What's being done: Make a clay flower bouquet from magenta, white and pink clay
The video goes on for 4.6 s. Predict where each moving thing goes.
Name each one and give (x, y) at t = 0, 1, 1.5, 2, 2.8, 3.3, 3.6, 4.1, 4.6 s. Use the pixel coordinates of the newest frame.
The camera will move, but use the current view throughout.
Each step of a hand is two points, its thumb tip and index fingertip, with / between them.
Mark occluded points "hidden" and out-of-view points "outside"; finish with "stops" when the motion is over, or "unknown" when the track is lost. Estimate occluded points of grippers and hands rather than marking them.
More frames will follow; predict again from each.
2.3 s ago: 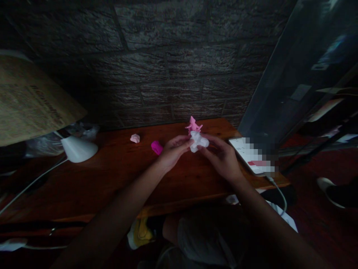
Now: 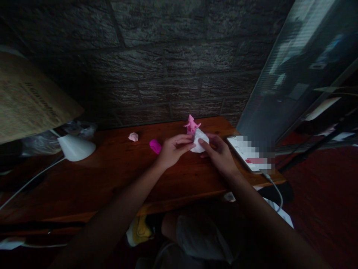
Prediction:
left hand: (196, 146)/(195, 137) (195, 146)/(197, 143) (195, 147)/(198, 145) (196, 145)/(195, 144) (193, 140)/(194, 139) (192, 138)/(193, 139) (191, 139)/(193, 139) (194, 146)/(196, 143) (194, 146)/(197, 145)

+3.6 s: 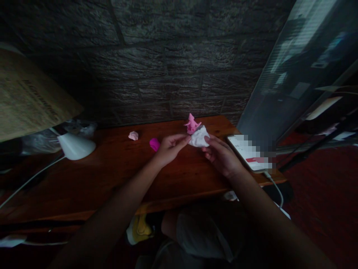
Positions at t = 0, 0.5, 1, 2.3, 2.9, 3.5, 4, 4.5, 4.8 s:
white clay cone wrapper: (199, 138) (200, 139) (199, 140) (199, 140) (198, 140) (201, 144) (199, 150) (193, 144) (193, 143)
left hand: (192, 138)/(194, 138) (195, 145)/(196, 142) (194, 145)/(197, 144) (198, 147)/(198, 139) (199, 151)/(200, 140) (192, 142)/(190, 126) (205, 168)/(204, 136) (194, 151)/(195, 129) (193, 153)/(194, 130)
right hand: (203, 138)/(204, 135) (201, 138)/(200, 136) (197, 141)/(198, 138) (199, 138)/(201, 135) (199, 139)/(198, 136) (203, 136)/(198, 138) (201, 139)/(197, 145) (181, 157)/(185, 146) (181, 155)/(185, 150)

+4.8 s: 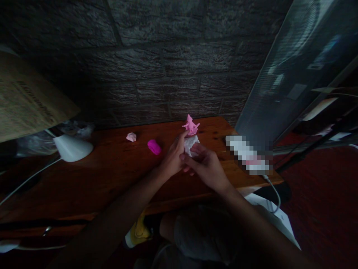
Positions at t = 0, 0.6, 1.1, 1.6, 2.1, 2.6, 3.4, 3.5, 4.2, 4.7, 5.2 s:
white clay cone wrapper: (191, 145) (190, 146) (190, 146) (194, 152) (199, 162) (197, 164) (198, 159) (199, 156) (196, 148) stops
left hand: (192, 155)/(193, 132) (191, 154)/(193, 136) (189, 151)/(194, 133) (194, 154)/(197, 135) (196, 160)/(198, 156) (196, 158)/(197, 156) (199, 159)/(198, 153) (198, 156)/(197, 150) (197, 157)/(194, 155) (199, 161)/(190, 165) (197, 158)/(196, 153)
right hand: (179, 157)/(183, 152) (178, 158)/(181, 153) (188, 154)/(186, 152) (198, 154)/(195, 155) (203, 160)/(199, 159) (200, 162)/(197, 162) (202, 158)/(201, 146) (203, 156)/(204, 136) (200, 159)/(201, 138) (195, 165)/(193, 146) (194, 160)/(196, 145)

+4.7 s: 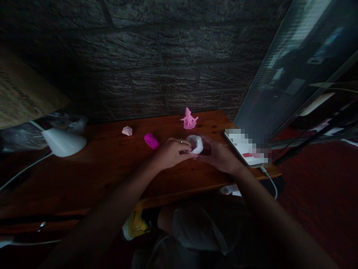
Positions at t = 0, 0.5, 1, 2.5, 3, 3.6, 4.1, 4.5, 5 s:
white clay cone wrapper: (195, 145) (196, 142) (193, 145) (192, 146) (195, 140) (192, 144) (192, 146) (192, 149) (187, 148)
left hand: (198, 155)/(189, 159) (196, 151)/(195, 147) (190, 140)/(191, 137) (189, 140)/(190, 137) (190, 139)/(190, 139) (188, 138)/(190, 139) (189, 140)/(191, 139) (189, 147)/(194, 137) (187, 140)/(188, 141)

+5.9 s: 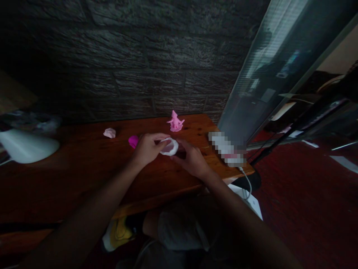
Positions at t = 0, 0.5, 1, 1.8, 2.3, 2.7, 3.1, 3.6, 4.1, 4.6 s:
white clay cone wrapper: (169, 147) (171, 149) (170, 150) (179, 137) (170, 138) (167, 133) (176, 142) (176, 143) (174, 147) (172, 145)
left hand: (170, 141)/(172, 138) (170, 143)/(174, 141) (168, 145)/(172, 143) (177, 147)/(169, 117) (180, 150)/(168, 119) (174, 143)/(164, 120) (171, 149)/(181, 130) (172, 152)/(179, 131) (178, 159)/(179, 135) (181, 157)/(176, 137)
right hand: (171, 157)/(171, 140) (171, 157)/(169, 142) (171, 157)/(168, 142) (176, 147)/(179, 131) (178, 151)/(178, 129) (183, 146)/(180, 134) (164, 154)/(168, 154) (167, 154)/(169, 157) (171, 158)/(170, 164) (179, 159)/(172, 153)

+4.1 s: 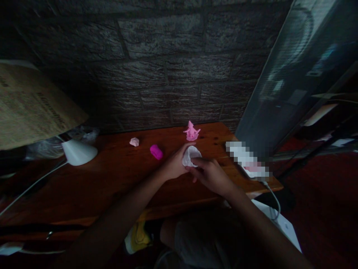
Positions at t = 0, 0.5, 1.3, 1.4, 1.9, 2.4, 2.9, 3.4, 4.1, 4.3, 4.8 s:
white clay cone wrapper: (191, 156) (190, 155) (195, 157) (195, 157) (195, 153) (193, 159) (196, 154) (195, 150) (169, 137) (151, 139) (149, 143)
magenta clay lump: (156, 152) (156, 152) (156, 152) (156, 152) (156, 152) (156, 152) (156, 152) (156, 152) (156, 152) (156, 152) (170, 136)
left hand: (195, 168)/(196, 145) (198, 167)/(193, 147) (189, 157)/(196, 146) (190, 157)/(197, 147) (195, 163)/(195, 141) (199, 175)/(201, 147) (194, 164)/(198, 145) (193, 161)/(194, 142) (176, 149)/(168, 127) (157, 148)/(148, 130) (158, 151)/(149, 132)
right hand: (189, 167)/(188, 173) (197, 169)/(190, 163) (181, 168)/(181, 166) (182, 167)/(182, 168) (193, 165)/(188, 168) (199, 173)/(194, 172) (189, 162)/(188, 169) (191, 160)/(188, 167) (201, 145)/(198, 141) (172, 154)/(175, 143) (170, 145)/(170, 130)

